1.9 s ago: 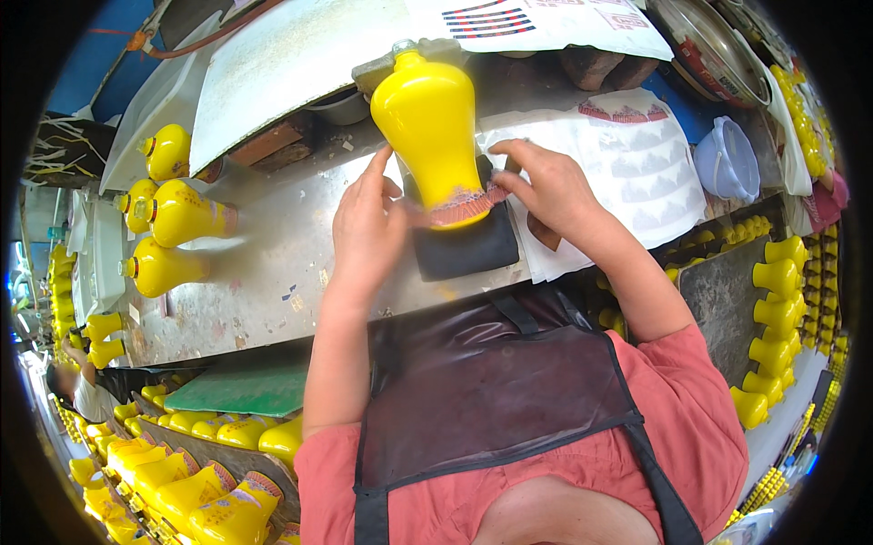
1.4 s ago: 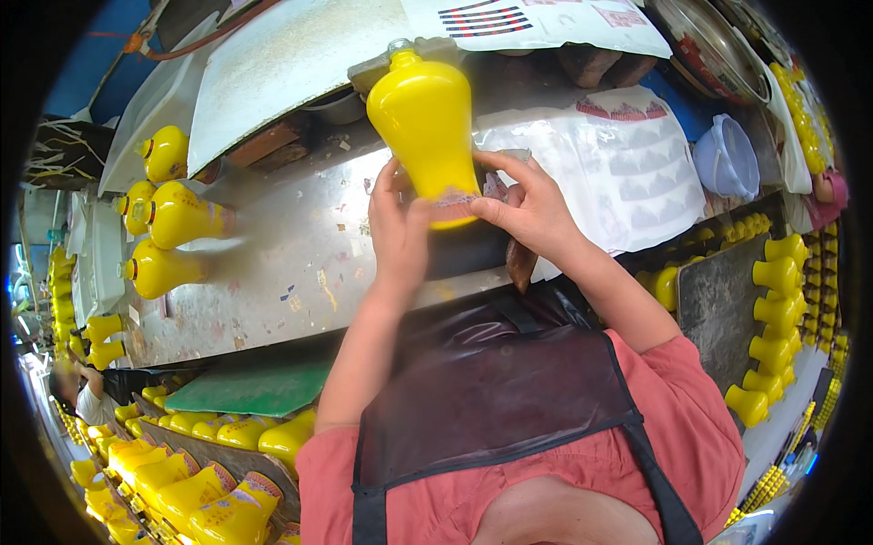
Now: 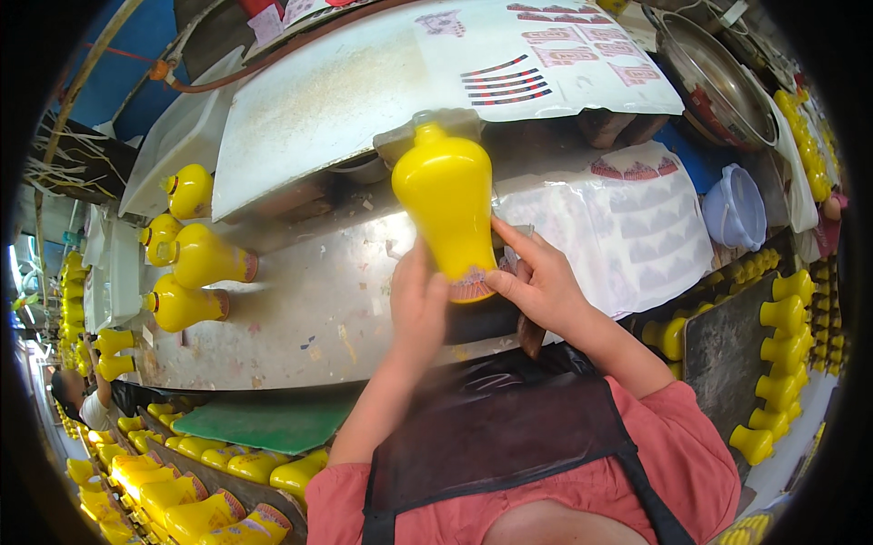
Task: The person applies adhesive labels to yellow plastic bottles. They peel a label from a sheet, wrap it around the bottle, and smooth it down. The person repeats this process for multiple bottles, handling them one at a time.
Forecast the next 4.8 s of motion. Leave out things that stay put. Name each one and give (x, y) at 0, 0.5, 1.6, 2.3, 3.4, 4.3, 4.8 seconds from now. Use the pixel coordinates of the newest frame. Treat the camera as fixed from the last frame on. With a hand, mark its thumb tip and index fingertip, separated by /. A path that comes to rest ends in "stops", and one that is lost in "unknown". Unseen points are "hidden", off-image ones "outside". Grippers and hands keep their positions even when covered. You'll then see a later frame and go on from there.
red patterned label strip: (469, 287) (475, 288) (471, 280) (471, 278) (465, 281) (472, 270) (474, 268)
flat brown scraper: (532, 327) (532, 333) (530, 329) (529, 327) (483, 276) (515, 372) (517, 366)
left hand: (438, 274)/(418, 231) (451, 281)/(428, 234) (446, 271)/(417, 223) (455, 274)/(420, 222) (442, 279)/(411, 224) (471, 313)/(438, 269) (473, 313)/(444, 267)
right hand: (487, 278)/(496, 220) (492, 282)/(498, 221) (490, 267)/(491, 213) (486, 269)/(491, 211) (501, 279)/(493, 256) (503, 319)/(505, 253) (499, 317)/(501, 247)

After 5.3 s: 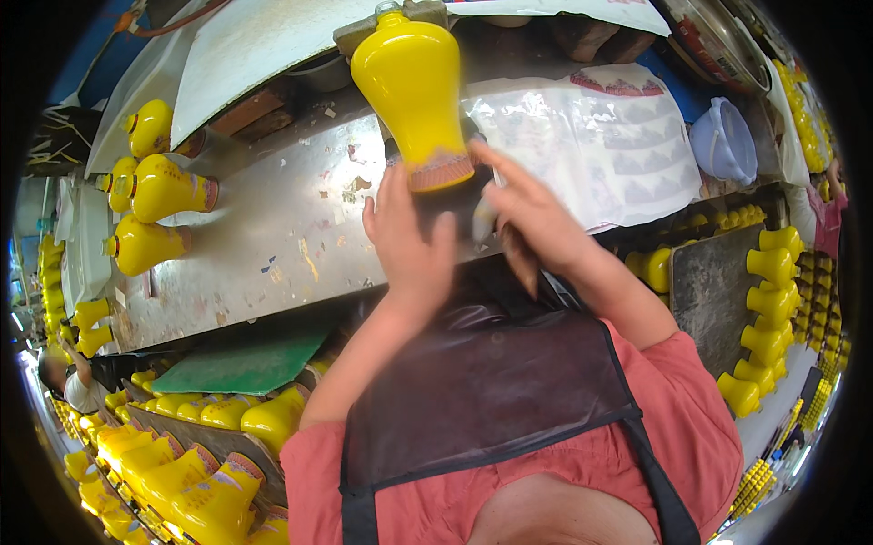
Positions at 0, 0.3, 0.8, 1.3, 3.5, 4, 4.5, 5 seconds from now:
flat brown scraper: (520, 259) (481, 156) (503, 134) hidden hidden (479, 156) (505, 272) (490, 243)
left hand: (443, 217)/(402, 166) (423, 179)/(395, 149) (417, 193)/(394, 157) (449, 156)/(383, 115) (447, 219)/(399, 168) (466, 223)/(414, 167) (460, 221)/(413, 166) (450, 218)/(408, 163)
right hand: (493, 190)/(481, 147) (495, 152)/(491, 126) (509, 151)/(504, 129) (469, 188)/(478, 125) (454, 165)/(419, 134) (484, 160)/(483, 125) (486, 204)/(481, 152) (463, 186)/(484, 103)

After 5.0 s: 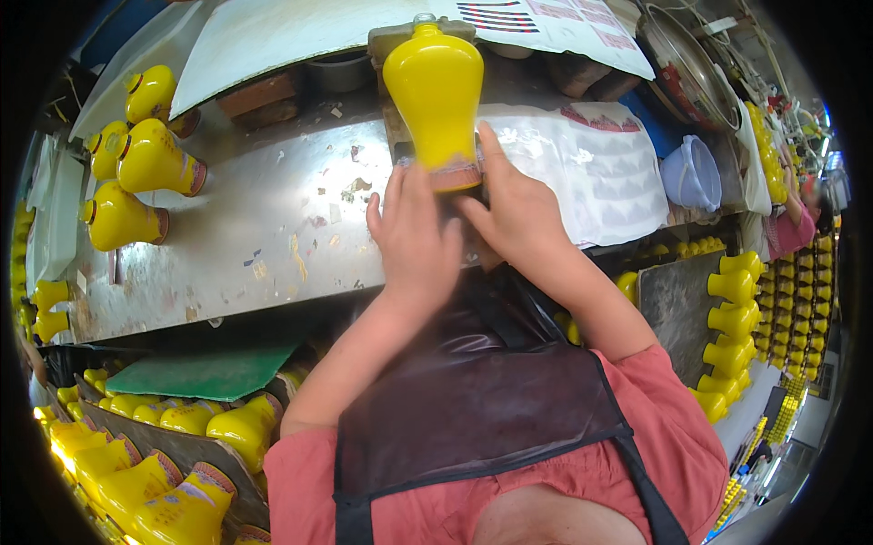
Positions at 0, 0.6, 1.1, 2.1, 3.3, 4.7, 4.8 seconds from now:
flat brown scraper: (486, 251) (483, 238) (489, 237) (524, 225) (498, 243) (501, 231) (499, 232)
left hand: (447, 225)/(417, 166) (453, 213)/(411, 160) (452, 190)/(434, 160) (450, 191)/(405, 112) (443, 174)/(397, 123) (429, 169)/(390, 118) (430, 169)/(390, 119)
right hand: (464, 195)/(492, 121) (452, 183)/(488, 105) (452, 184)/(486, 97) (476, 168)/(479, 173) (457, 177)/(459, 138) (457, 169)/(454, 142) (454, 170)/(453, 144)

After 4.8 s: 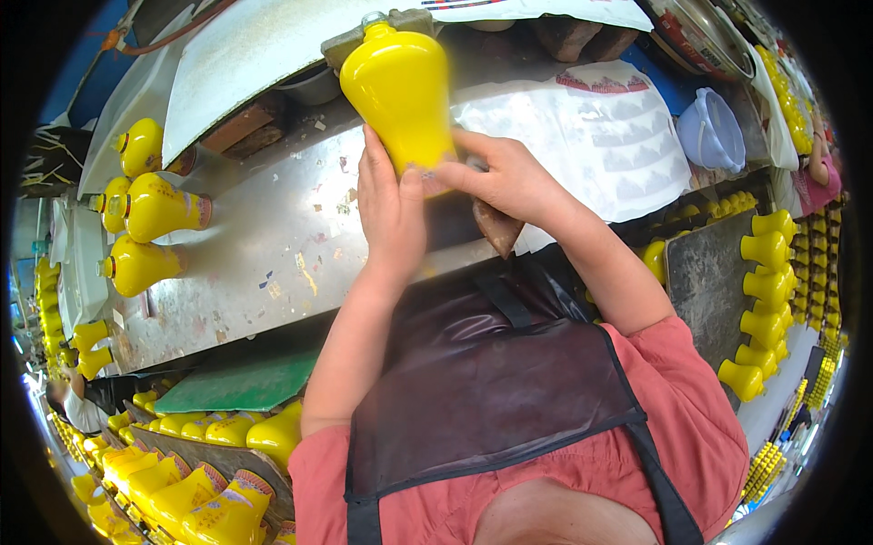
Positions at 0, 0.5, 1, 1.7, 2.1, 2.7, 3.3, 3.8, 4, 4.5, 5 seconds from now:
flat brown scraper: (498, 226) (504, 220) (496, 230) (496, 228) (499, 225) (478, 151) (419, 180) (456, 174) (433, 154) (476, 137) (472, 188)
left hand: (415, 172)/(367, 127) (430, 170)/(364, 131) (418, 172)/(370, 129) (424, 171)/(371, 129) (430, 178)/(375, 125) (449, 178)/(375, 125) (446, 192)/(375, 138) (446, 188)/(379, 134) (445, 179)/(376, 134) (445, 182)/(380, 112) (434, 184)/(385, 114)
right hand: (439, 170)/(438, 138) (457, 153)/(441, 131) (442, 166)/(438, 128) (445, 165)/(438, 131) (449, 162)/(440, 128) (480, 150)/(476, 127) (441, 177)/(411, 160) (470, 176)/(450, 150) (455, 166)/(436, 142) (470, 148)/(463, 119) (479, 173)/(482, 148)

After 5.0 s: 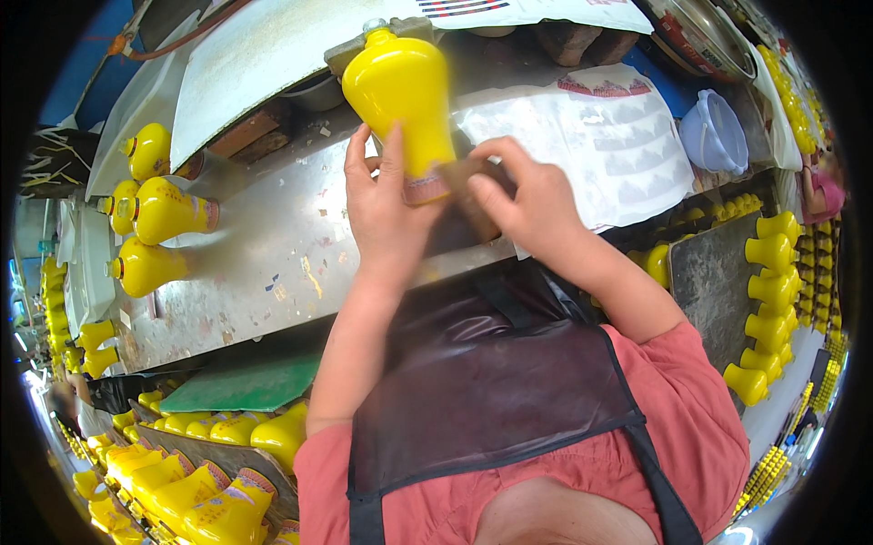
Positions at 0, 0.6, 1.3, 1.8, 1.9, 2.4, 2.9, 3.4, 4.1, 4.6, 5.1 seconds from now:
flat brown scraper: (473, 193) (480, 184) (495, 236) (495, 235) (497, 235) (421, 146) (447, 149) (483, 157) (464, 212) (480, 185) (465, 151)
left hand: (436, 189)/(387, 121) (445, 181)/(376, 129) (435, 170)/(375, 128) (441, 172)/(375, 130) (445, 174)/(376, 130) (452, 195)/(378, 133) (450, 190)/(394, 122) (446, 196)/(385, 122) (428, 187)/(381, 122) (427, 195)/(374, 125) (436, 197)/(370, 129)
right hand: (480, 179)/(482, 154) (486, 176)/(482, 146) (448, 178)/(442, 150) (442, 177)/(439, 152) (445, 172)/(438, 145) (444, 172)/(428, 152) (467, 168)/(453, 148) (478, 167)/(483, 145) (481, 183)/(480, 159) (483, 160)/(489, 142) (471, 164)/(472, 145)

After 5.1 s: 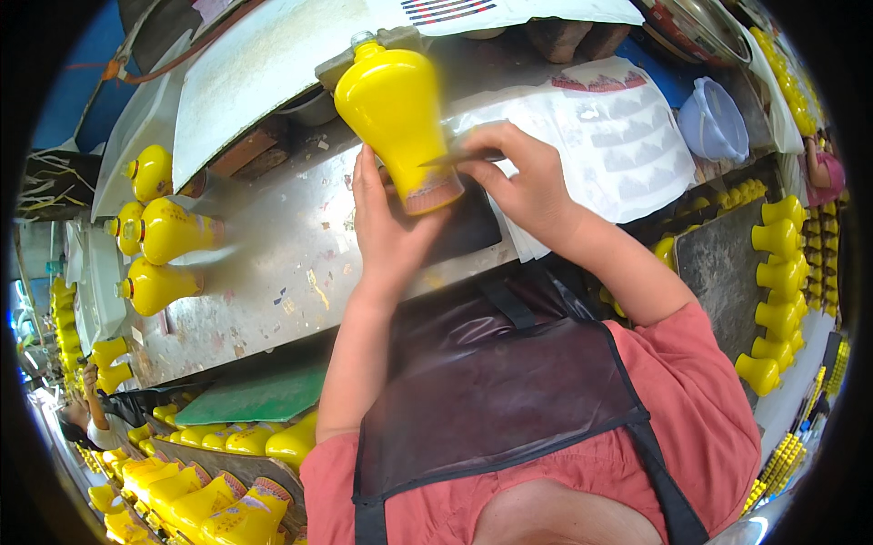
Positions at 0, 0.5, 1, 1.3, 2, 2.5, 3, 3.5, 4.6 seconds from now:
yellow vase-shaped bottle: (398, 124) (399, 121) (400, 121) (400, 120) (398, 122) (393, 122) (374, 118) (364, 117) (388, 120)
red patterned label strip: (432, 195) (436, 193) (437, 189) (435, 201) (432, 193) (423, 195) (386, 196) (368, 193) (403, 199)
flat brown scraper: (460, 158) (439, 241) (442, 207) (443, 187) (456, 141) (440, 155) (410, 125) (392, 149) (425, 189)
left hand: (436, 205)/(365, 142) (423, 211)/(399, 145) (387, 227)/(382, 151) (433, 210)/(407, 144) (445, 191)/(372, 130) (440, 194)/(361, 128) (396, 200)/(343, 141) (360, 206)/(353, 151) (426, 200)/(353, 146)
right hand: (467, 171)/(467, 152) (471, 225)/(454, 223) (443, 265)/(432, 259) (461, 181)/(446, 160) (466, 151)/(458, 123) (455, 162)/(445, 133) (426, 129)/(415, 95) (400, 146)/(399, 110) (448, 208)/(437, 199)

